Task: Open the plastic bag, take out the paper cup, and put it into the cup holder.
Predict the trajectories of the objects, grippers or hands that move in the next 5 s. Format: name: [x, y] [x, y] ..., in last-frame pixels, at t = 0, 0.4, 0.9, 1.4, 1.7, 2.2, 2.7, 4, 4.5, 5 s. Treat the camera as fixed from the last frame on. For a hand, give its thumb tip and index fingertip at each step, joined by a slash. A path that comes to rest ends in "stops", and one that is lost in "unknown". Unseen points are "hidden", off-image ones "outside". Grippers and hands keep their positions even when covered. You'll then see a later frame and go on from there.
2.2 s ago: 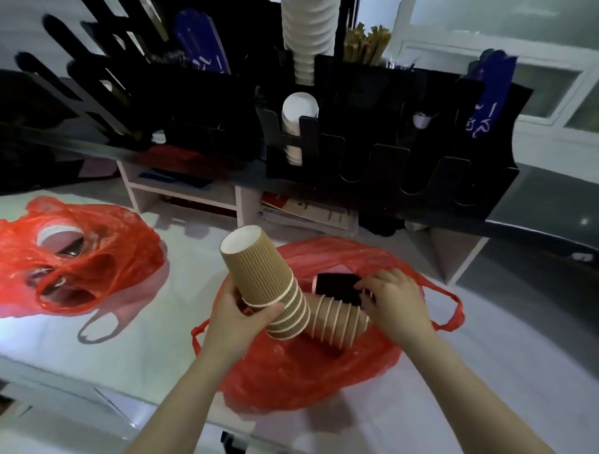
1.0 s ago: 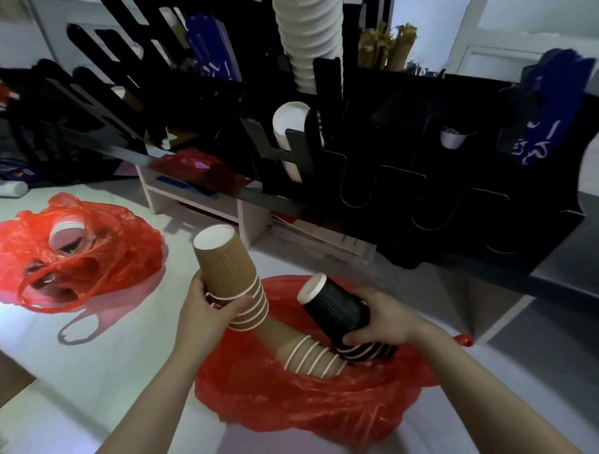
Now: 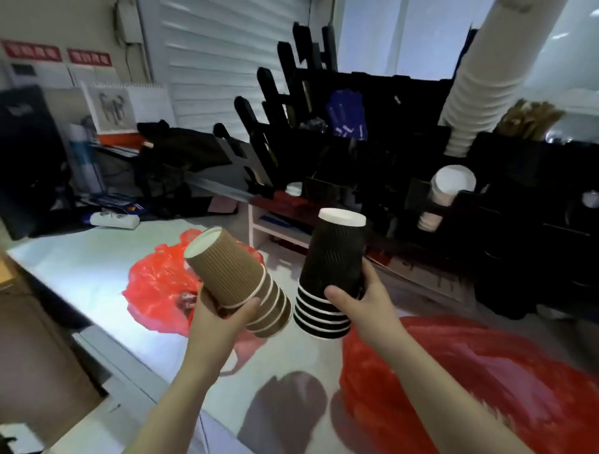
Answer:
stack of brown ribbed paper cups: [238, 282] [204, 184] [220, 96] [254, 127] [243, 135] [249, 137] stops
stack of black paper cups: [331, 273] [275, 179] [275, 74] [289, 74] [292, 86] [273, 59] [280, 92] [275, 113] stops
left hand: [257, 304]/[235, 277] [216, 198]/[196, 173] [229, 113]/[213, 85] [240, 145]/[250, 114] [235, 115]/[250, 102] [233, 93]/[228, 61] [233, 66]/[226, 40] [187, 145]/[205, 123] [228, 247]/[242, 216] [331, 318]/[341, 286]
right hand: [325, 292]/[340, 254] [247, 189]/[277, 149] [243, 81]/[274, 44] [257, 82]/[286, 48] [263, 97]/[285, 61] [242, 74]/[270, 43] [257, 107]/[278, 80] [196, 138]/[201, 117] [253, 263]/[267, 243] [415, 381]/[418, 354]

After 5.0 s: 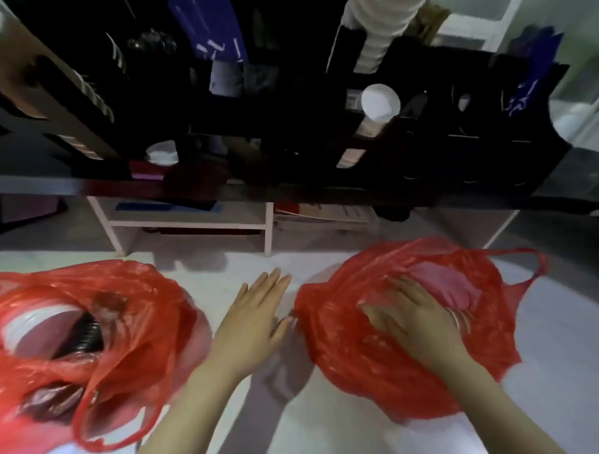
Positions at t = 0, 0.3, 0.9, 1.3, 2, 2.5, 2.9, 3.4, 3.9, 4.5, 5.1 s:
tall stack of smooth tan paper cups: [412, 320] [410, 329] [433, 315] [463, 303] [486, 316] [496, 211] [386, 19] outside outside outside outside
red plastic bag: [412, 328] [422, 336] [411, 350] [381, 352] [367, 345] [358, 298] stops
left hand: [292, 310]/[288, 267] [351, 325]/[347, 284] [352, 345]/[327, 307] [349, 330]/[335, 290] [371, 310]/[371, 277] [428, 270]/[405, 209] [280, 134]/[256, 18] outside outside outside outside
right hand: [386, 323]/[381, 298] [418, 358]/[413, 297] [449, 357]/[446, 295] [449, 340]/[471, 290] [473, 332]/[490, 291] [503, 214]/[510, 187] outside outside outside outside outside

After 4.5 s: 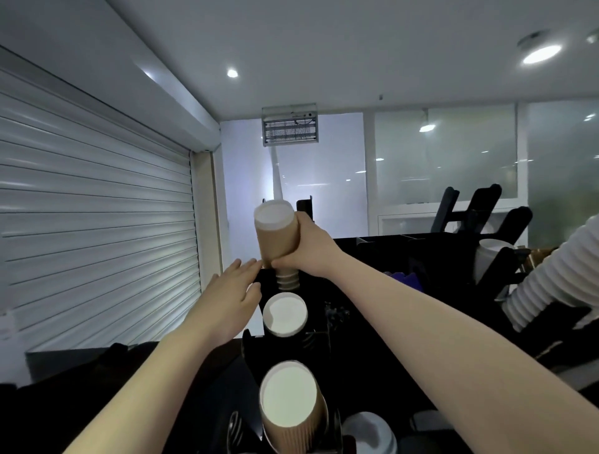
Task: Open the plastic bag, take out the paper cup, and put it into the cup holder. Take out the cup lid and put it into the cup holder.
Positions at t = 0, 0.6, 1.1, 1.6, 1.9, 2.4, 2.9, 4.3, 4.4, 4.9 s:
tall stack of smooth tan paper cups: [280, 242] [289, 250] stops
left hand: [253, 280]/[261, 254] [271, 289]/[259, 247] [238, 441]/[226, 358] outside outside outside outside outside outside outside
right hand: [270, 261]/[282, 220] [295, 257]/[292, 206] [289, 410]/[269, 365] outside outside outside outside outside outside outside

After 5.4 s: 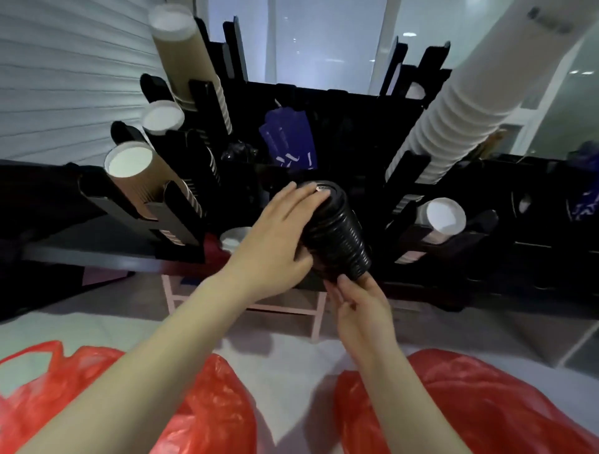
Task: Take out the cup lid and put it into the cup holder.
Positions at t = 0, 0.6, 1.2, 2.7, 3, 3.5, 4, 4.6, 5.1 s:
stack of black cup lids: [334, 231] [356, 197] [359, 205] [359, 231] [360, 232] [352, 230] hidden hidden hidden
red plastic bag: [140, 407] [140, 407] [140, 407] [140, 407] [140, 407] [140, 407] [140, 407] outside [84, 423]
left hand: [304, 247]/[324, 187] [335, 204]/[358, 160] [347, 207]/[366, 170] [357, 222]/[365, 189] [352, 235]/[367, 189] [260, 278]/[263, 236] [80, 394]/[91, 368] [86, 416]/[85, 362] [90, 392]/[100, 370]
right hand: [335, 279]/[340, 259] [346, 240]/[351, 228] [347, 242]/[349, 242] [350, 269]/[351, 259] [359, 273]/[358, 256] [300, 285]/[300, 266] [126, 394]/[126, 386] [114, 412]/[108, 373] [114, 413]/[100, 349]

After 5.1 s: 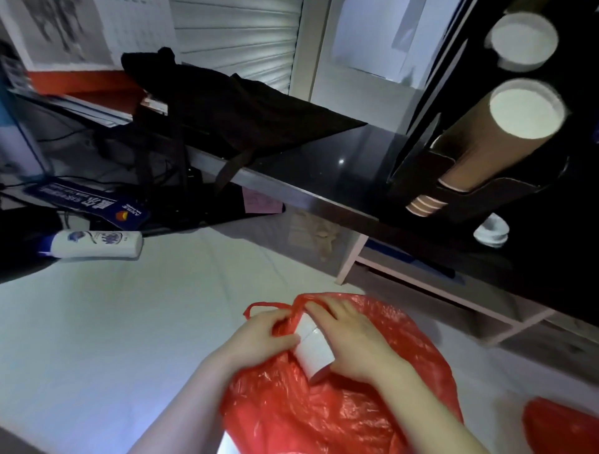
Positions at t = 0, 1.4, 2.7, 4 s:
stack of white cup lids: [314, 345] [417, 314] [515, 186] [526, 210]
red plastic bag: [337, 388] [446, 410] stops
left hand: [297, 338]/[304, 319] [414, 300]/[411, 258] [413, 257]/[439, 205] [437, 256]/[469, 205]
right hand: [318, 366]/[305, 298] [417, 330]/[435, 268] [529, 210]/[518, 171] [520, 213]/[541, 157]

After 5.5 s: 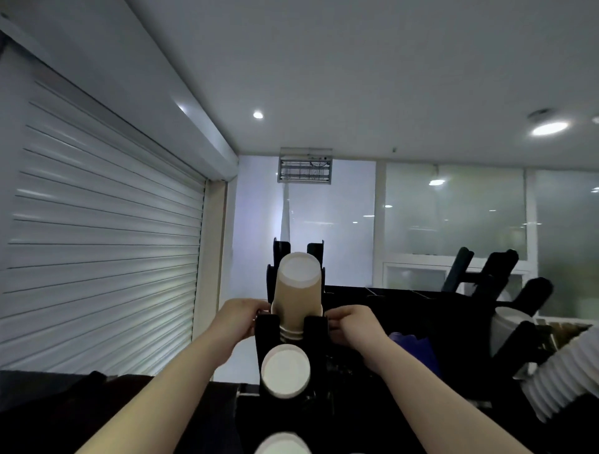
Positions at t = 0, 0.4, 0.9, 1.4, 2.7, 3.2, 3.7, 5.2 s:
tall stack of smooth tan paper cups: [298, 296] [295, 295] [297, 275] [320, 244] [292, 264] [296, 267] [296, 267] hidden
short stack of smooth tan paper cups: hidden hidden hidden [299, 305] [299, 305] [299, 305] [298, 304] [300, 245]
left hand: [266, 309]/[272, 312] [266, 309]/[270, 316] [277, 280]/[280, 305] [277, 225]/[288, 237] [274, 290]/[276, 249] [270, 279]/[273, 252] [276, 309]/[275, 322] [269, 230]/[281, 238]
right hand: [337, 329]/[324, 322] [322, 329]/[312, 330] [319, 309]/[317, 310] [327, 253]/[328, 235] [285, 274]/[291, 245] [312, 253]/[307, 256] [316, 295]/[315, 317] [309, 266]/[307, 212]

